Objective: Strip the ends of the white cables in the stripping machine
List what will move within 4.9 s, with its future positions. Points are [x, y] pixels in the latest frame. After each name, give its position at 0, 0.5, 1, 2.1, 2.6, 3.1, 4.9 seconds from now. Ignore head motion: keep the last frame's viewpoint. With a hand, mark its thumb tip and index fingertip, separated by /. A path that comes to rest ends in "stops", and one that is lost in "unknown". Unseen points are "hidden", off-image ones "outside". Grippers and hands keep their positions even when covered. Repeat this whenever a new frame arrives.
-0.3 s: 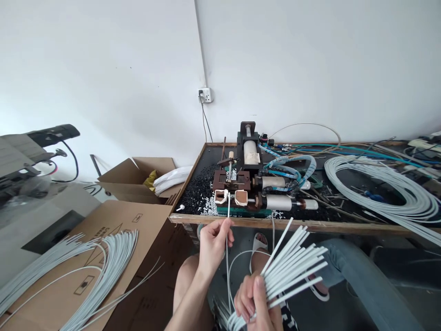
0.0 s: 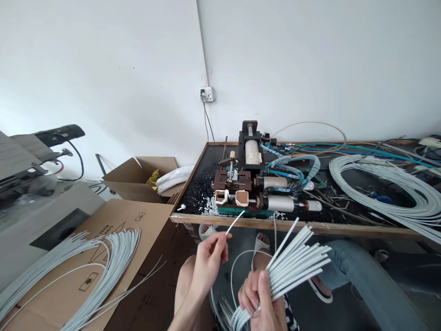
bundle of white cables: [283, 274] [279, 273] [282, 275] [282, 275] [275, 277] [269, 280] hidden
single white cable: [229, 230] [220, 223] [228, 210] [227, 208] [239, 247] hidden hidden
single white cable: hidden hidden hidden hidden hidden [240, 241] [230, 217]
left hand: [228, 232]/[232, 242] [220, 235]/[224, 238] [231, 215]/[234, 220] [232, 213]/[232, 222] [236, 262]/[240, 263] [245, 255]/[248, 270] [231, 221]/[235, 233]
right hand: [264, 268]/[254, 292] [258, 274]/[249, 301] [256, 274]/[244, 299] [253, 276]/[246, 301] unknown

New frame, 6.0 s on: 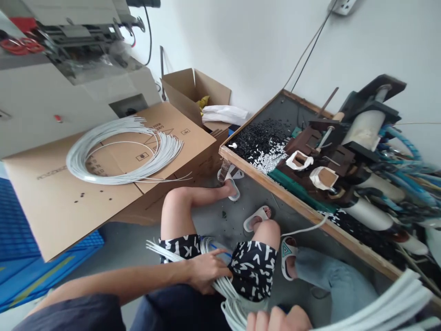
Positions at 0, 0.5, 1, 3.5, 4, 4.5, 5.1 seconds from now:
bundle of white cables: [243, 311] [208, 285] [161, 330] hidden [311, 299] [309, 294] [304, 266]
left hand: [217, 290]/[230, 280] [212, 269]/[206, 276] [167, 297]/[166, 306] unknown
right hand: [263, 203]/[258, 208] [263, 205]/[262, 221] [252, 218]/[245, 232] unknown

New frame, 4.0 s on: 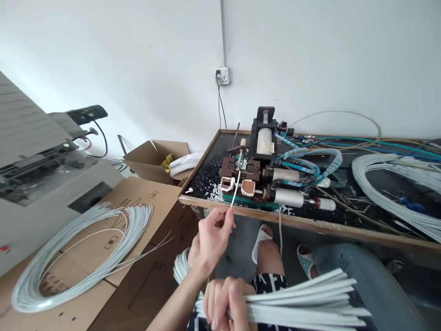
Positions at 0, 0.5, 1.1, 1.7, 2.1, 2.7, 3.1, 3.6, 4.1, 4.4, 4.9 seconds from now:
bundle of white cables: [276, 307] [274, 302] [265, 275] [256, 267] [255, 274] [236, 257] [242, 250] [258, 258] [251, 251] [254, 262] [257, 261]
single white cable: [233, 200] [231, 199] [230, 198] [234, 200] [181, 207] hidden hidden hidden hidden hidden hidden
single white cable: hidden hidden hidden hidden hidden hidden [239, 227] [230, 206] [234, 208] [231, 205] [230, 202]
single white cable: hidden hidden hidden hidden hidden hidden hidden [241, 220] [248, 222] [246, 233] [246, 234]
left hand: [231, 208]/[233, 218] [231, 207]/[232, 215] [230, 204]/[231, 218] [234, 210]/[238, 216] [179, 225]/[182, 221] [200, 248]/[205, 241] [227, 239]/[231, 248] [227, 218]/[228, 224] [232, 220]/[233, 227] [230, 214]/[231, 222] [230, 211]/[230, 222]
right hand: [233, 281]/outside [234, 275]/[215, 326] [241, 264]/[230, 271] [237, 268]/[229, 268] [232, 274]/[223, 270] [214, 266]/[209, 258] [218, 258]/[214, 247] [232, 259]/[229, 249] [227, 252]/[231, 233] [225, 260]/[231, 240] [227, 259]/[231, 241]

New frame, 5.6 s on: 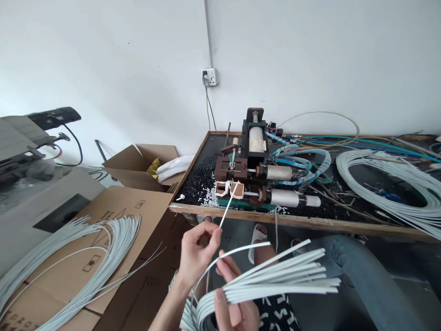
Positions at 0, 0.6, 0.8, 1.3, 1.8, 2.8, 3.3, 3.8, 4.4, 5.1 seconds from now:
bundle of white cables: [258, 285] [249, 280] [244, 278] [249, 269] [261, 276] [268, 266] [262, 278] [254, 291] [255, 268] [272, 274]
single white cable: [224, 216] [163, 257] hidden hidden hidden hidden hidden hidden hidden hidden
single white cable: [240, 249] [225, 254] [225, 251] [185, 223] [226, 211] [225, 204] [226, 211] hidden hidden hidden
single white cable: hidden hidden hidden hidden hidden hidden hidden hidden [249, 241] [225, 203]
left hand: [218, 228]/[217, 237] [163, 259]/[161, 255] [175, 249]/[178, 245] [187, 237]/[200, 236] [223, 223]/[229, 227] [226, 208]/[232, 216] [227, 218]/[232, 226] [164, 266]/[163, 270] [237, 262]/[245, 267] [226, 211]/[229, 224]
right hand: [217, 286]/[220, 262] [218, 284]/[214, 264] [215, 281]/[212, 262] [225, 271]/[224, 254] [236, 275]/[231, 264] [244, 262]/[239, 256] unknown

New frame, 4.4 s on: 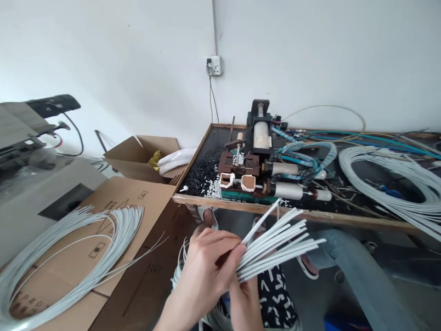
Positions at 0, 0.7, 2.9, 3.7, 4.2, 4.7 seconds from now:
bundle of white cables: [258, 256] [275, 261] [281, 273] [236, 253] [255, 250] [282, 259]
single white cable: [254, 230] [229, 195] [233, 197] hidden hidden hidden
single white cable: hidden hidden hidden hidden [236, 214] [233, 194]
left hand: [242, 249]/[249, 254] [230, 202]/[233, 215] [237, 202]/[236, 217] [221, 255]/[225, 251] [235, 226]/[237, 233] [235, 199]/[234, 212]
right hand: [228, 261]/[224, 253] [252, 252]/[238, 256] [254, 268]/[238, 273] [228, 265]/[220, 291] [245, 248]/[231, 255] [261, 257]/[243, 274]

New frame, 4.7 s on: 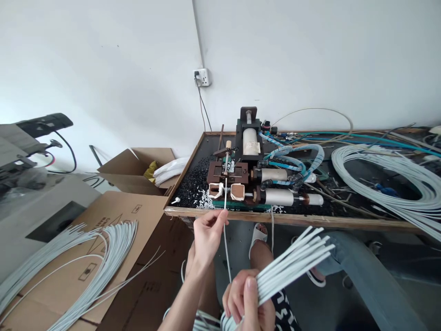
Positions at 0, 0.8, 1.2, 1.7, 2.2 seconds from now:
bundle of white cables: [276, 274] [278, 268] [259, 274] [236, 291] [223, 284]
single white cable: [225, 204] [222, 205] [224, 209] [162, 320] hidden
left hand: [226, 210]/[226, 223] [223, 206]/[224, 219] [226, 213]/[226, 224] [157, 307]/[153, 322] [204, 283]/[215, 293]
right hand: [253, 274]/[235, 293] [257, 262]/[240, 279] [236, 285]/[219, 300] [217, 293]/[213, 329] [202, 300]/[202, 320]

